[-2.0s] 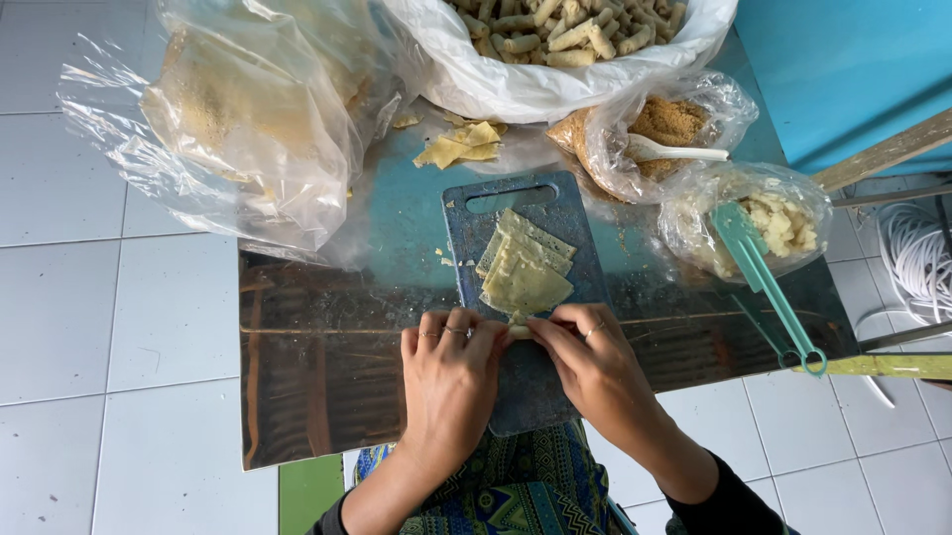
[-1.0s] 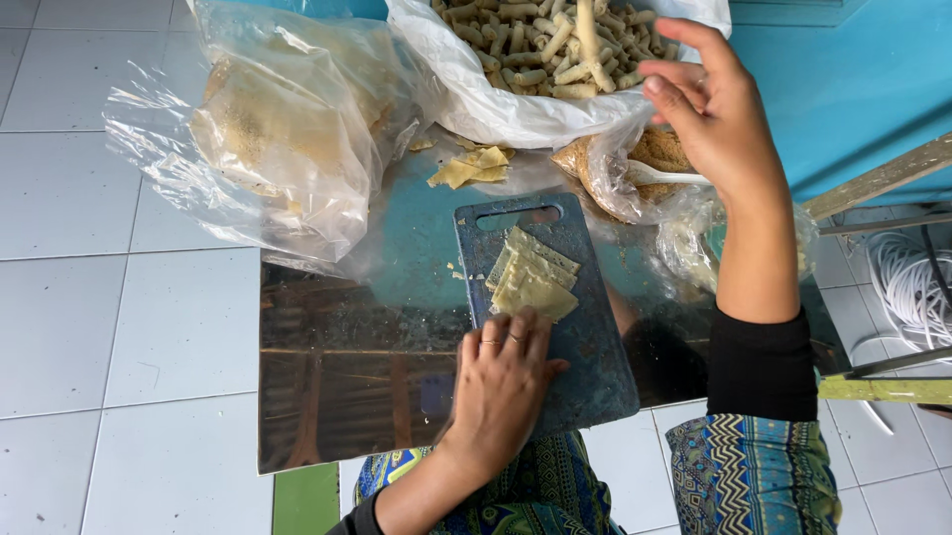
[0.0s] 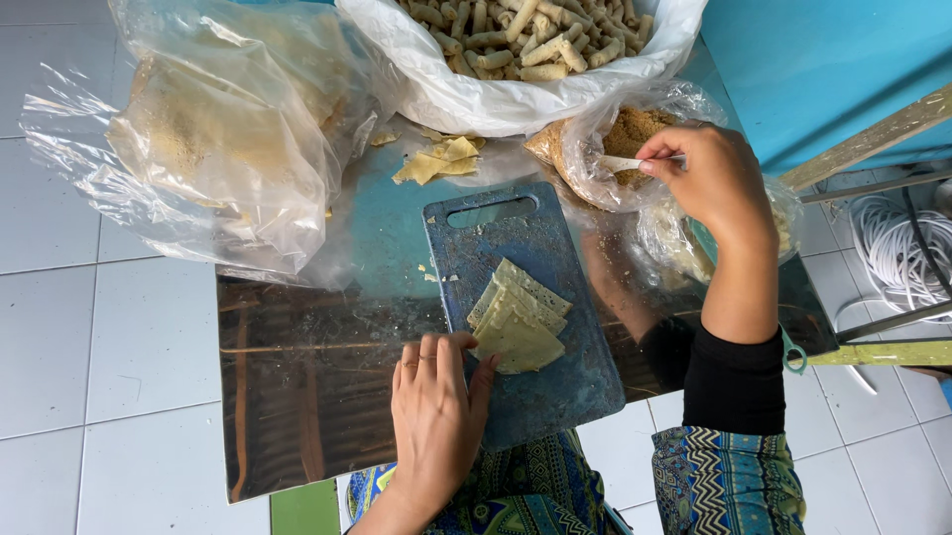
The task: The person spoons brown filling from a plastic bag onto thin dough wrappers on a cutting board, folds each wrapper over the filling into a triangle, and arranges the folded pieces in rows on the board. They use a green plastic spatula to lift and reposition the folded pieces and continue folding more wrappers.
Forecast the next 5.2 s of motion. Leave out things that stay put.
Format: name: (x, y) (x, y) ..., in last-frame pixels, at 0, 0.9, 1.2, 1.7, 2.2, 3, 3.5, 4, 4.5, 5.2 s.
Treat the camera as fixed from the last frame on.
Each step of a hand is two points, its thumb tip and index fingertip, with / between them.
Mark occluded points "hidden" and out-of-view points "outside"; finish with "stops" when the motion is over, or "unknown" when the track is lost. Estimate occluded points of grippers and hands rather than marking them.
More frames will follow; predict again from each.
white plastic spoon: (625, 163) (633, 223) (558, 321) (546, 352) (627, 177) stops
thin dough wrapper: (519, 340) (519, 340) (519, 340) (519, 340) (518, 347) (510, 338) (510, 338) (508, 342) (504, 337) (507, 317)
left hand: (492, 358)/(470, 349) (506, 361)/(489, 333) (498, 363)/(484, 332) (491, 364)/(481, 332) (493, 377)/(483, 347) (468, 380)/(494, 350) (480, 374)/(496, 334) (498, 360)/(485, 344) (482, 355)/(481, 338) (487, 313)/(487, 301)
right hand: (641, 166)/(642, 159) (680, 221)/(676, 214) (597, 313)/(593, 307) (588, 367)/(587, 366) (608, 236)/(636, 220) (526, 377)/(530, 348) (523, 349)/(522, 329) (527, 350)/(528, 334) (528, 341)/(525, 331) (543, 346)/(521, 317)

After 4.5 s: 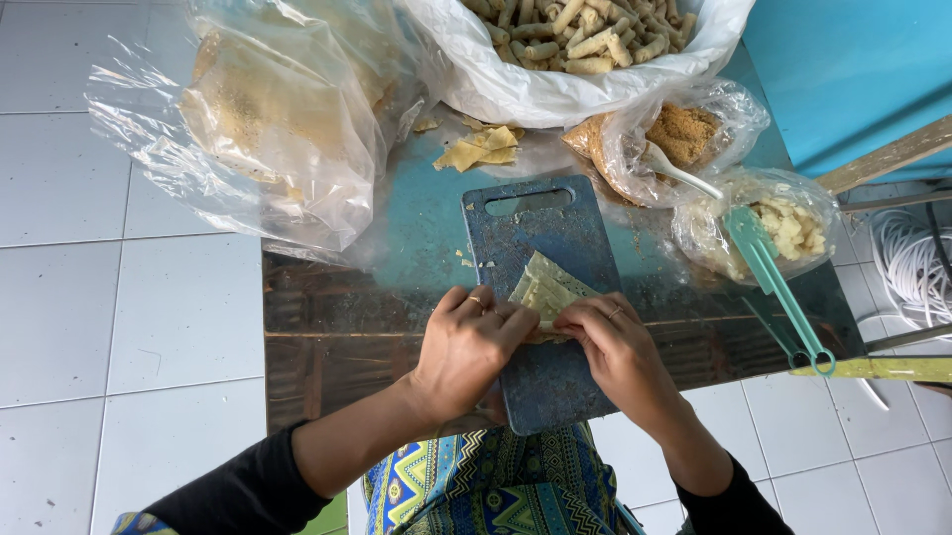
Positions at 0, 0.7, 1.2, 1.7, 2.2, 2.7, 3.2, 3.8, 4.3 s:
white plastic spoon: (680, 174) (680, 174) (680, 174) (680, 174) (680, 174) (680, 174) (670, 163) (695, 149) (628, 244)
thin dough wrapper: (546, 324) (550, 304) (540, 283) (552, 276) (624, 159) hidden hidden hidden hidden
left hand: (523, 340)/(523, 323) (531, 298)/(532, 286) (538, 323)/(520, 269) (537, 330)/(523, 285) (541, 330)/(520, 288) (539, 371)/(537, 331) (535, 338)/(526, 320) (525, 321)/(514, 306) (515, 313)/(509, 286)
right hand: (568, 330)/(566, 319) (583, 336)/(563, 305) (589, 289)/(553, 248) (579, 271)/(569, 259) (648, 176)/(654, 164) (685, 174)/(706, 166) (689, 171)/(691, 159) (737, 156)/(733, 148) (674, 254)/(667, 241)

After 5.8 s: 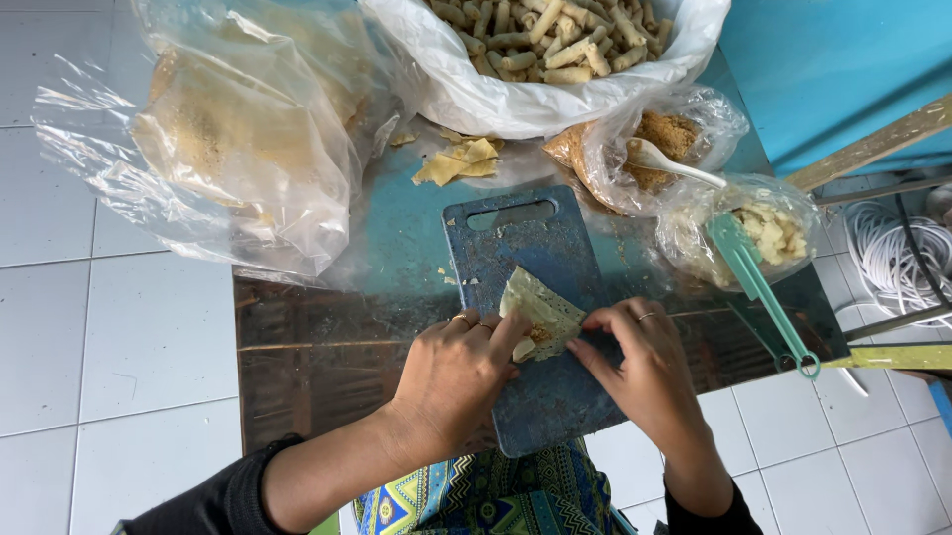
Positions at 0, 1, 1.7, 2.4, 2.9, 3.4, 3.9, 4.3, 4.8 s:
thin dough wrapper: (540, 321) (532, 323) (553, 343) (572, 358) (572, 354) (571, 344) (571, 342) (570, 340) (568, 330)
left hand: (509, 376)/(514, 327) (512, 305)/(494, 292) (457, 280)/(471, 257) (546, 369)/(533, 357) (554, 399)/(555, 357) (554, 351)/(550, 343) (557, 368)/(550, 355) (559, 346)/(549, 334) (558, 334)/(542, 322)
right hand: (576, 342)/(594, 329) (567, 326)/(583, 315) (592, 345)/(603, 332) (603, 375)/(621, 353) (590, 379)/(606, 356) (581, 365)/(583, 351) (586, 368)/(589, 351) (585, 351)/(589, 339) (586, 337)/(592, 319)

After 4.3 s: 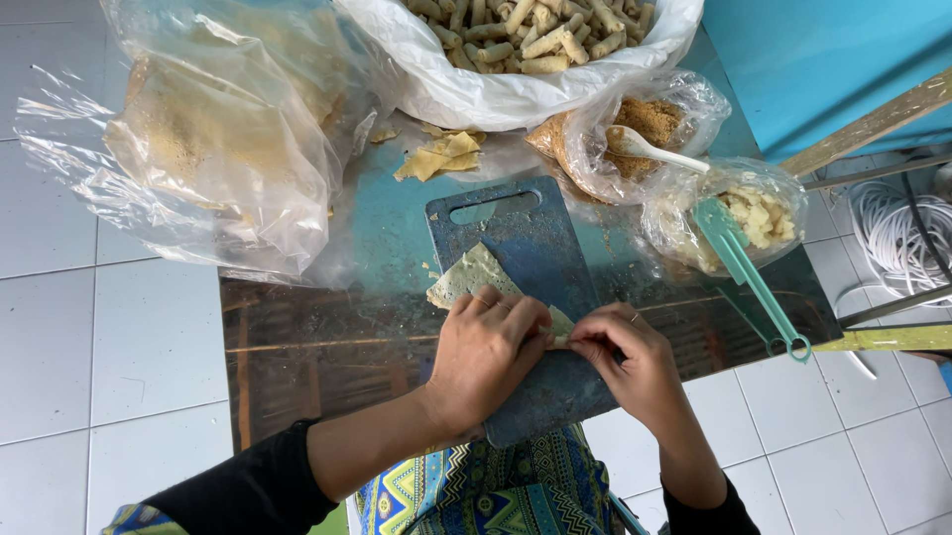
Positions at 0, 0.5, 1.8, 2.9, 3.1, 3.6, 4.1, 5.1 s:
white plastic spoon: (657, 153) (657, 153) (635, 146) (655, 142) (651, 173) (546, 305) (552, 310) (649, 151)
thin dough wrapper: (474, 276) (474, 276) (498, 292) (523, 312) (521, 311) (522, 312) (521, 313) (514, 311)
left hand: (546, 340)/(536, 328) (545, 327)/(528, 316) (485, 288)/(466, 276) (496, 309)/(490, 270) (492, 320)/(489, 274) (496, 330)/(493, 276) (485, 317)/(487, 280) (441, 174)/(430, 150)
right hand: (574, 343)/(577, 332) (575, 330)/(580, 312) (651, 149)/(670, 140) (688, 130)/(681, 125) (694, 172)/(685, 164) (586, 316)/(581, 299) (599, 326)/(594, 315) (476, 153)/(481, 139)

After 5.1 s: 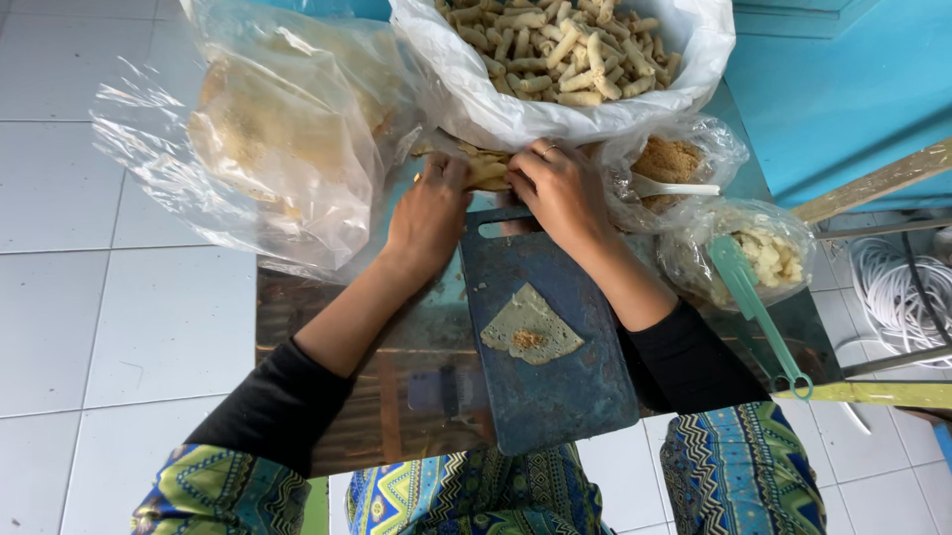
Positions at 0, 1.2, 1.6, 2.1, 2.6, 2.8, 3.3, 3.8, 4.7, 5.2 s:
small torn dough scrap: hidden (510, 162) (530, 240) (534, 338) (529, 345) (529, 345) (529, 345) (529, 345) (529, 349) hidden
left hand: (472, 191)/(464, 167) (482, 175)/(476, 131) (519, 240)/(518, 230) (524, 333)/(508, 334) (501, 341)/(474, 313) (504, 336)/(488, 323) (502, 340)/(487, 324) (501, 341)/(491, 316) (507, 371)/(510, 323) (497, 359)/(516, 351)
right hand: (508, 174)/(514, 162) (510, 147)/(510, 145) (540, 242)/(529, 219) (545, 336)/(554, 318) (570, 346)/(590, 330) (567, 344)/(585, 338) (571, 352)/(584, 342) (573, 350)/(582, 336) (569, 357)/(577, 337) (545, 369)/(542, 346)

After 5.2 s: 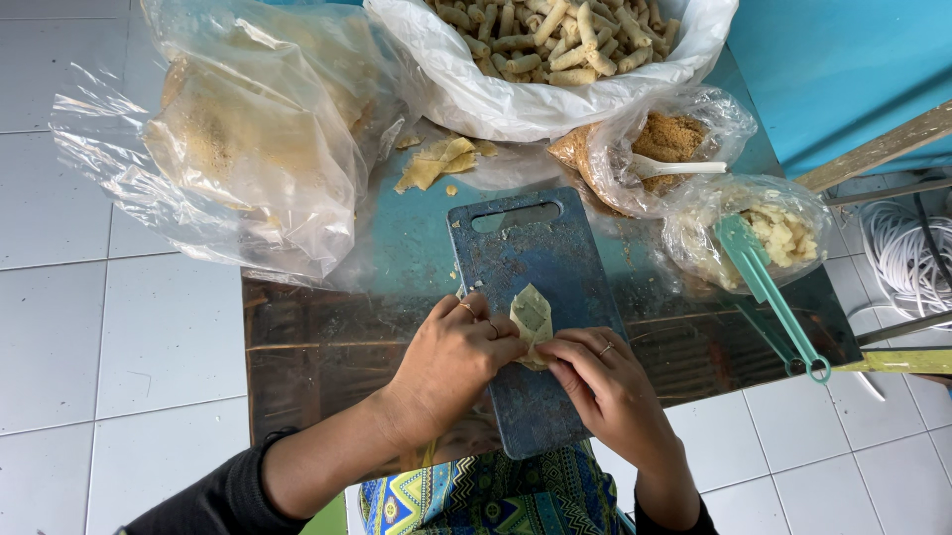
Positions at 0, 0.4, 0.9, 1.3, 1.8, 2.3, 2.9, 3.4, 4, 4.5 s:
thin dough wrapper: (531, 327) (530, 321) (530, 316) (529, 316) (530, 311) (531, 306) (534, 298) (529, 276) stops
left hand: (499, 360)/(517, 351) (513, 357)/(518, 340) (521, 338)/(513, 324) (519, 354)/(514, 335) (520, 320)/(510, 312) (521, 314)/(511, 309) (521, 299)/(515, 296) (517, 283)/(505, 252) (527, 306)/(519, 242) (522, 286)/(532, 268)
right hand: (549, 367)/(545, 344) (545, 365)/(539, 343) (540, 335)/(544, 322) (541, 351)/(542, 329) (543, 324)/(543, 313) (546, 316)/(551, 298) (549, 307)/(548, 294) (565, 294)/(541, 255) (551, 286)/(551, 256) (558, 290)/(567, 257)

